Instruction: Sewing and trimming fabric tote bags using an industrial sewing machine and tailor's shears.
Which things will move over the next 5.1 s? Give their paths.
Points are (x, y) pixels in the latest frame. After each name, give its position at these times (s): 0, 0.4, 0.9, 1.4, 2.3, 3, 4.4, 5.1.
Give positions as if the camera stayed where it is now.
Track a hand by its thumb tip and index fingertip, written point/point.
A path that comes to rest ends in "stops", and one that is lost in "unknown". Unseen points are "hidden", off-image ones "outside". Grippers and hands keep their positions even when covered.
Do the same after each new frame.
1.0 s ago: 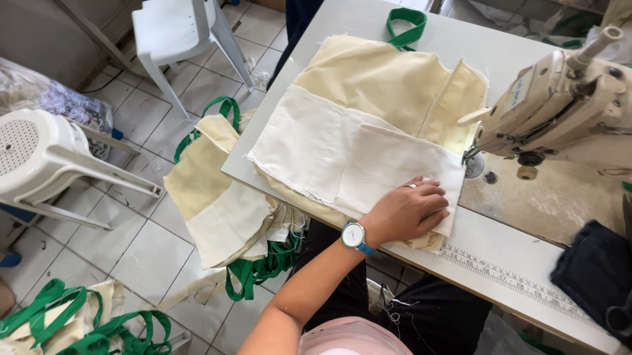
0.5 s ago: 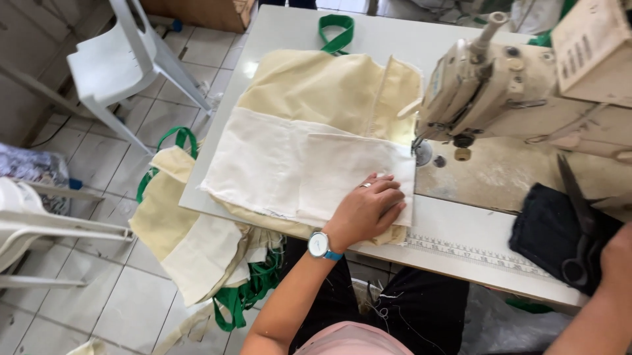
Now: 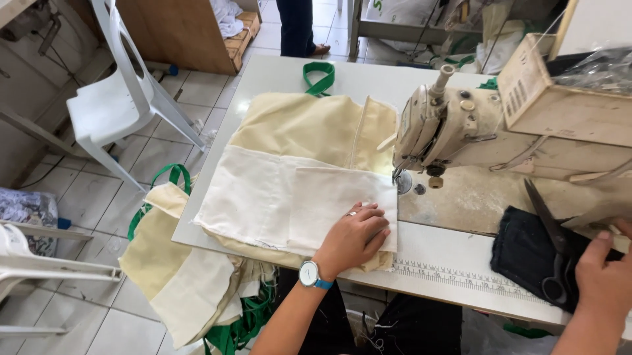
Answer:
cream and white tote bag with green handles: (305, 169) (307, 166) (309, 167) (309, 164) (307, 164) (311, 145) (317, 116) (315, 108)
left hand: (387, 231)/(386, 228) (388, 232)/(384, 232) (391, 257)/(396, 232) (373, 245)/(382, 235) (382, 261)/(396, 234) (383, 232)/(395, 209) (377, 200)/(385, 194) (378, 188)/(376, 187)
right hand: (607, 234)/(619, 221) (608, 230)/(621, 219) (404, 280)/(403, 264) (382, 276)/(381, 262) (381, 277)/(379, 264) (386, 248)/(383, 235) (446, 224)/(442, 214) (613, 235)/(617, 234)

